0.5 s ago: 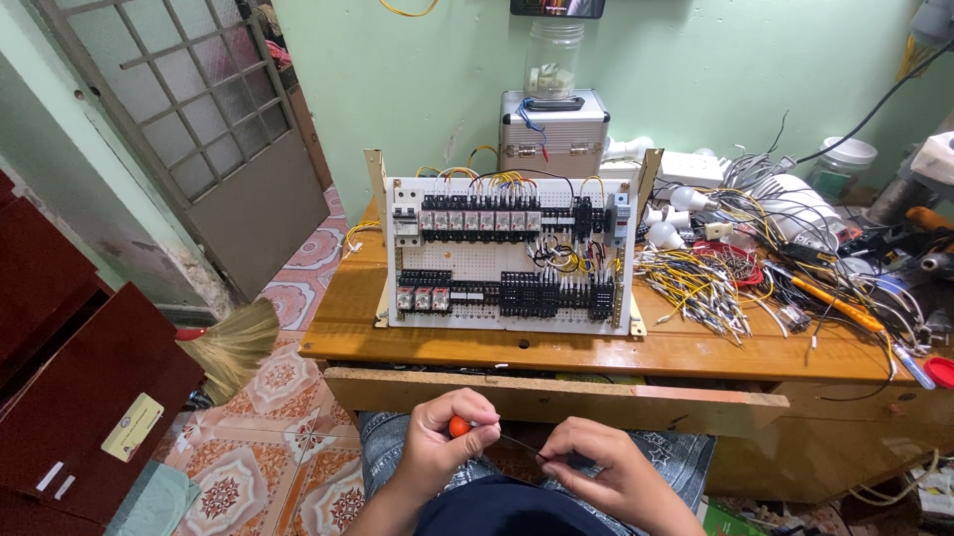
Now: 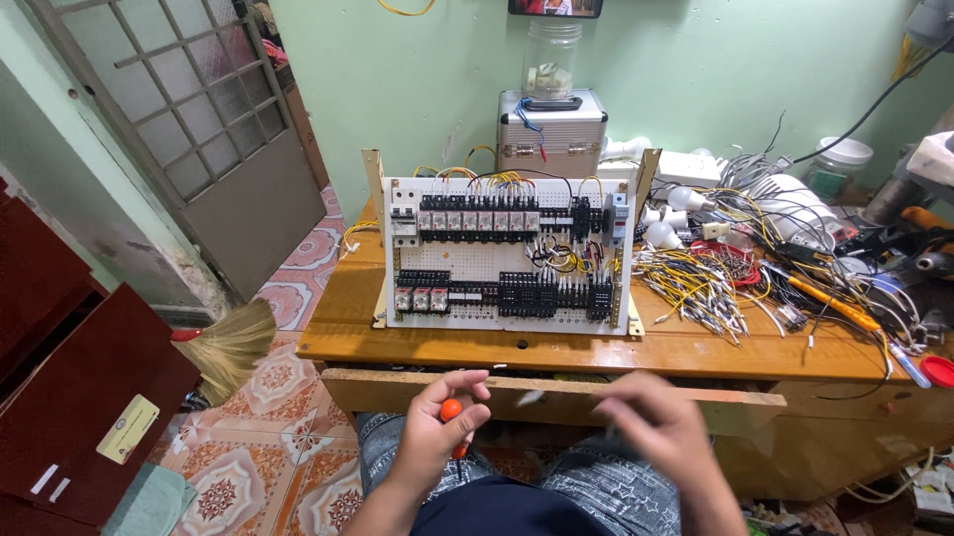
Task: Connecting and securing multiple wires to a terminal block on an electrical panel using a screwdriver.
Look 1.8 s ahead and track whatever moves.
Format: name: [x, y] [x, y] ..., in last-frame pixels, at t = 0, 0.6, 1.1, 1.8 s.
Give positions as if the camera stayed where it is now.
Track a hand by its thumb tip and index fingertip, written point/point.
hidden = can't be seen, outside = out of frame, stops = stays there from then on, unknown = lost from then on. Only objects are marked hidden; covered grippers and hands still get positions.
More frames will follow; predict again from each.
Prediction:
orange and blue screwdriver: [456, 433] [457, 435] [469, 415] [469, 305]
left hand: [485, 409]/[486, 377] [484, 402]/[483, 394] [465, 391]/[469, 357] [474, 317]/[460, 306]
right hand: [604, 406]/[594, 399] [702, 257]/[700, 258] [599, 281]/[601, 270] [532, 280]/[535, 264]

